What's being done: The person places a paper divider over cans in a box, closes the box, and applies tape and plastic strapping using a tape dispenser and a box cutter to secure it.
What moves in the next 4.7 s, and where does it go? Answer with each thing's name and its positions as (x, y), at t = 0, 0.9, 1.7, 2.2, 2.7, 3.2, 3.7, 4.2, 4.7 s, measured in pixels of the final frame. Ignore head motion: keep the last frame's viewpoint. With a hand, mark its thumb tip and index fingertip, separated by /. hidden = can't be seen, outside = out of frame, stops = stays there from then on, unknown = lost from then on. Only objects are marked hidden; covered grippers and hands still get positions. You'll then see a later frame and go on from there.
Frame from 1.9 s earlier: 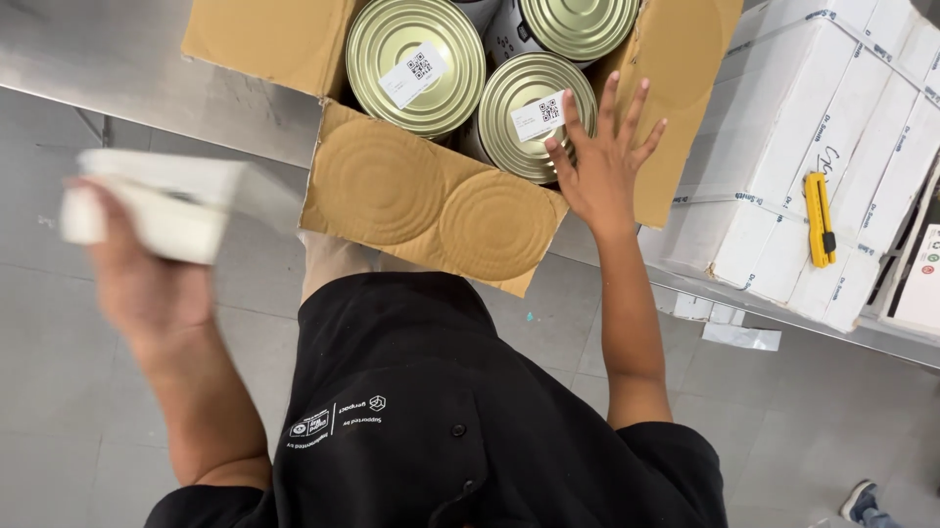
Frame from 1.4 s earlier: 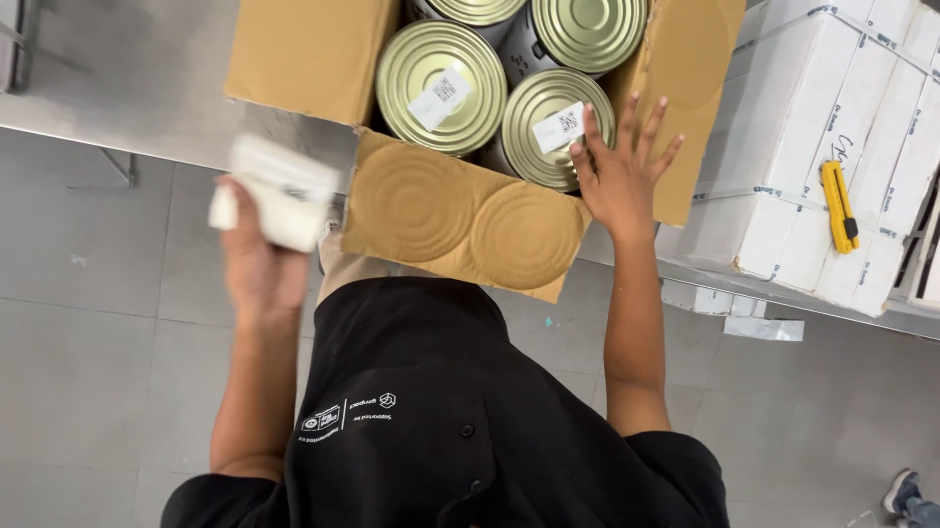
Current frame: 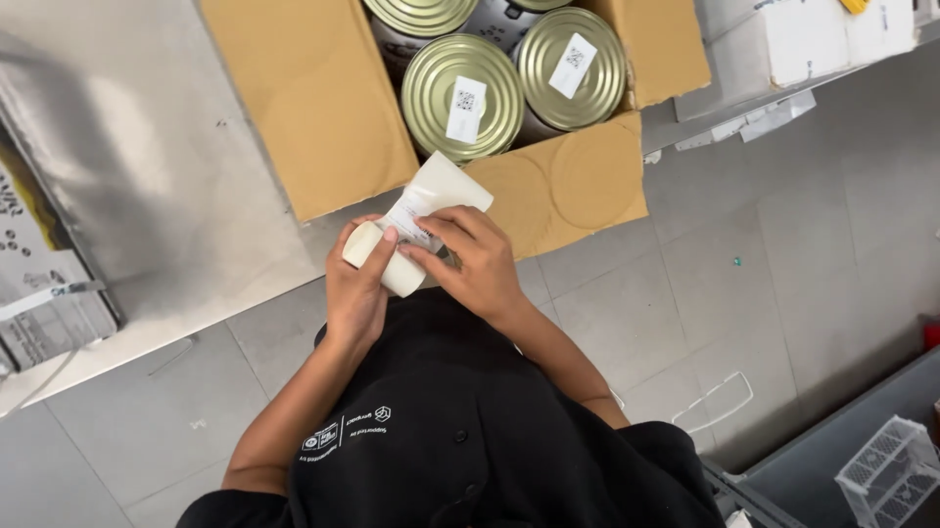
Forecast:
roll of white labels: (383, 260) (391, 274) (361, 294) (302, 303) (210, 302) (208, 303) (209, 299) (251, 278) (314, 260)
white QR code sticker: (411, 223) (442, 249) (302, 312) (241, 290) outside outside outside (272, 6) (282, 74)
left hand: (388, 234)/(384, 219) (399, 259)/(395, 234) (375, 280)/(379, 260) (304, 282)/(310, 263) (176, 279)/(194, 259) (168, 278)/(189, 259) (174, 269)/(196, 253) (220, 248)/(239, 232) (292, 228)/(309, 212)
right hand: (410, 250)/(420, 221) (426, 263)/(424, 232) (406, 278)/(401, 258) (382, 250)/(380, 240) outside outside (341, 20)/outside (367, 48)/outside (366, 252)/(359, 248)

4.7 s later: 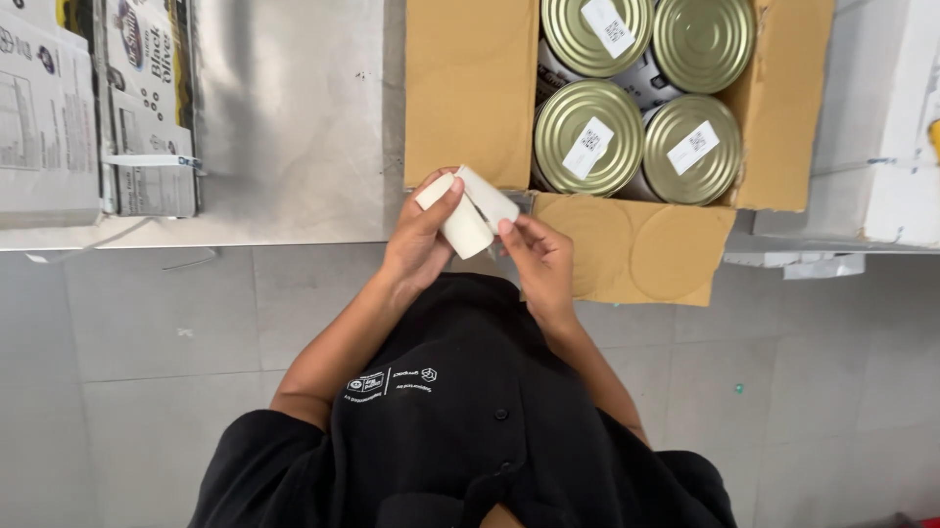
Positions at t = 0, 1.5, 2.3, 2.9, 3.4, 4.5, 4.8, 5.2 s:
roll of white labels: (455, 217) (469, 264) (450, 271) (331, 247) (344, 245) (367, 241) (363, 241) (373, 227)
white QR code sticker: hidden (505, 250) (523, 237) outside outside outside outside outside
left hand: (454, 182)/(465, 174) (500, 255)/(489, 227) (478, 265)/(470, 236) (341, 226)/(334, 207) (350, 218)/(340, 201) (374, 213)/(363, 193) (369, 214)/(362, 199) (381, 205)/(377, 189)
right hand: (501, 227)/(490, 222) (512, 263)/(521, 238) (544, 244)/(541, 236) outside outside (560, 24)/outside (555, 24)/outside (573, 47)/outside

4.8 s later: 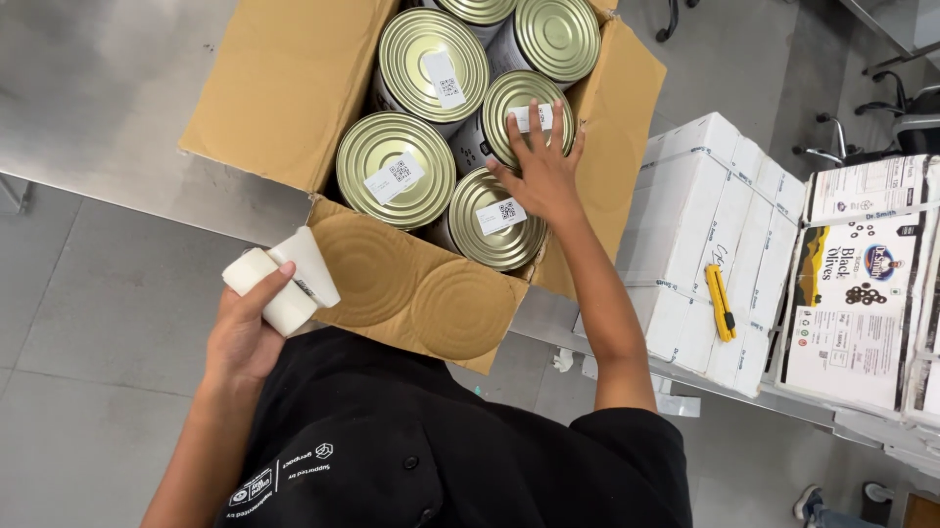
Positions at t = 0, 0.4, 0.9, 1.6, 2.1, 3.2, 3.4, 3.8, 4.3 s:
roll of white labels: (270, 292) (285, 281) (338, 294) (388, 335) (404, 364) (310, 226) (293, 196) (271, 172) (279, 155)
white QR code sticker: (532, 117) (578, 152) stops
white QR code sticker: hidden hidden hidden (456, 338) (455, 374) (497, 175) (522, 34) outside outside
left hand: (286, 269)/(283, 251) (300, 262)/(301, 246) (361, 287)/(364, 264) (412, 328)/(420, 309) (427, 367)/(433, 346) (336, 225)/(343, 206) (317, 194)/(323, 176) (297, 170)/(304, 159) (303, 152)/(313, 143)
right hand: (495, 159)/(518, 115) (504, 185)/(530, 150) (386, 309)/(407, 277) (472, 347)/(502, 344) (433, 378)/(446, 364) (512, 211)/(516, 207) (533, 105)/(541, 108) (524, 22)/(528, 24) (514, 40)/(527, 31)

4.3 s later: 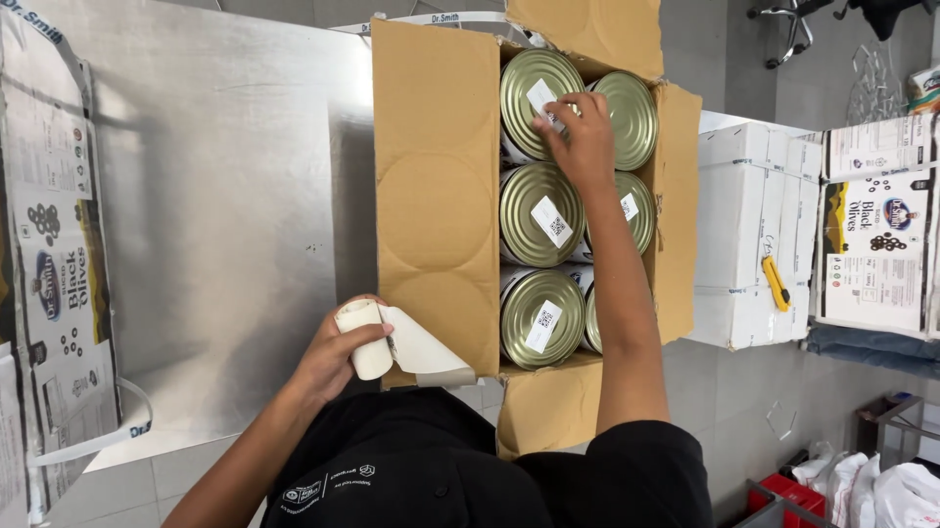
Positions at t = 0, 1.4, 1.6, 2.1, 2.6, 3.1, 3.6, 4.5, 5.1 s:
roll of white labels: (364, 339) (468, 469) (484, 484) (488, 484) (504, 501) (466, 441) (372, 316) (368, 307) (368, 303)
white QR code sticker: (545, 103) hidden hidden hidden hidden hidden (506, 66) stops
white QR code sticker: hidden outside outside outside outside (551, 483) (616, 210) (579, 59) (588, 66)
left hand: (387, 329)/(387, 309) (486, 462)/(489, 427) (495, 474)/(499, 443) (512, 479)/(502, 451) (528, 501)/(521, 475) (493, 440)/(484, 417) (398, 315)/(389, 295) (394, 303)/(391, 291) (394, 299)/(389, 287)
right hand: (538, 122)/(548, 108) (534, 488)/(543, 496) (555, 495)/(565, 501) (566, 512)/(577, 512) (538, 513)/(545, 490) (523, 439)/(523, 428) (602, 212)/(602, 206) (596, 84)/(593, 78) (575, 90)/(592, 63)

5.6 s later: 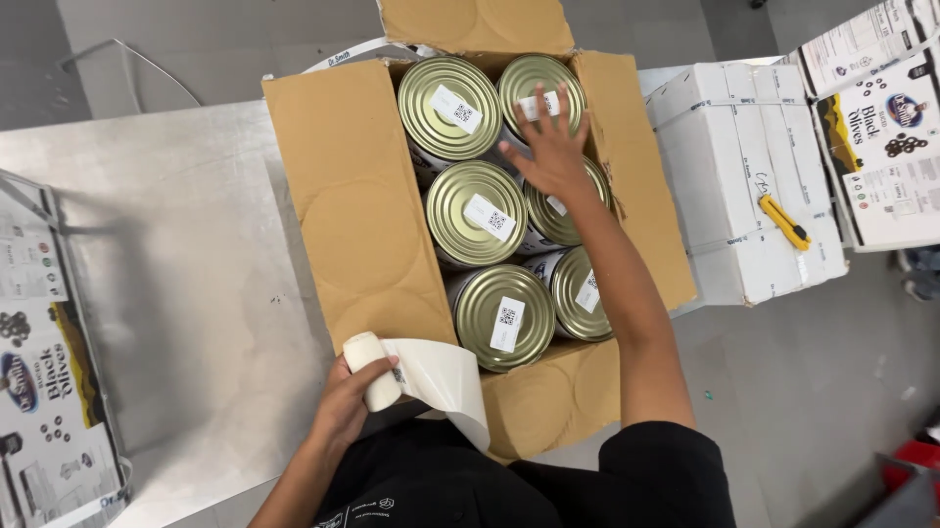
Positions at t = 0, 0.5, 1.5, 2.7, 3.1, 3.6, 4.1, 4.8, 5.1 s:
roll of white labels: (372, 370) (422, 411) (584, 446) (602, 474) (651, 467) (653, 468) (625, 461) (657, 419) (701, 401)
white QR code sticker: (539, 106) (511, 50) stops
strip of label backing paper: (448, 384) (478, 384) (578, 402) (646, 499) (696, 502) (735, 496) (641, 431) hidden hidden
left hand: (393, 359)/(388, 345) (433, 388)/(427, 375) (607, 429)/(591, 413) (638, 473)/(618, 465) (685, 465)/(666, 462) (677, 447)/(657, 446) (644, 439)/(624, 431) (678, 401)/(655, 388) (703, 380)/(680, 364)
right hand: (500, 146)/(514, 104) (572, 304)/(572, 273) (652, 449)/(664, 399) (661, 468)/(656, 468) (708, 461)/(695, 464) (765, 451)/(743, 450) (633, 447)/(644, 446) (688, 417)/(677, 384) (710, 450)/(726, 413)

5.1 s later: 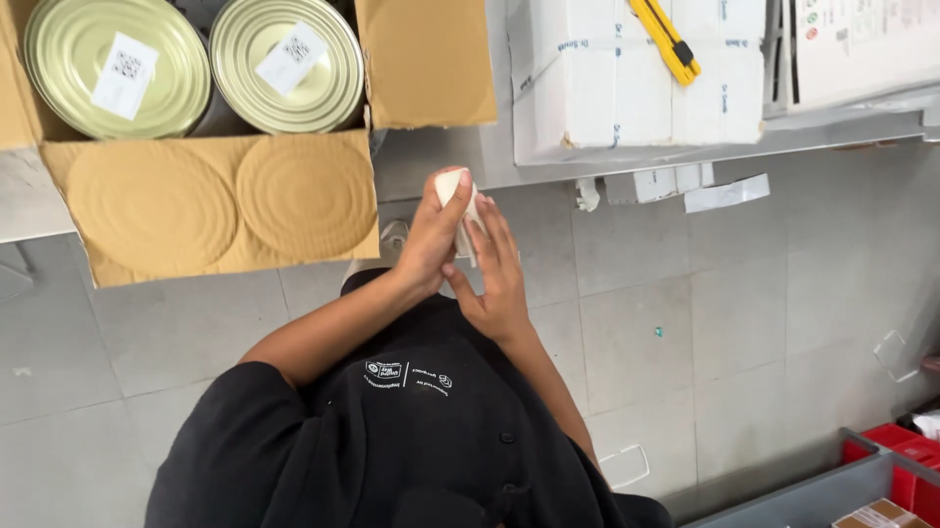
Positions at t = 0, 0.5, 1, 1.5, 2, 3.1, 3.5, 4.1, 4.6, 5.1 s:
roll of white labels: (457, 205) (425, 191) (389, 149) (356, 112) (386, 123) hidden hidden (424, 93) stops
cardboard box of cans: (198, 73) (198, 73) (198, 73) outside outside outside outside outside outside outside
left hand: (463, 178)/(465, 172) (397, 155)/(437, 172) (323, 172)/(334, 171) (220, 209)/(162, 194) (215, 79)/(171, 18) unknown
right hand: (446, 263)/(469, 216) (422, 210)/(433, 177) (391, 138)/(369, 106) (348, 137)/(343, 90) (361, 144)/(385, 121) (274, 68)/(280, 51) (399, 73)/(432, 79) (248, 106)/(285, 56) (264, 103)/(293, 57) (267, 97)/(296, 53)

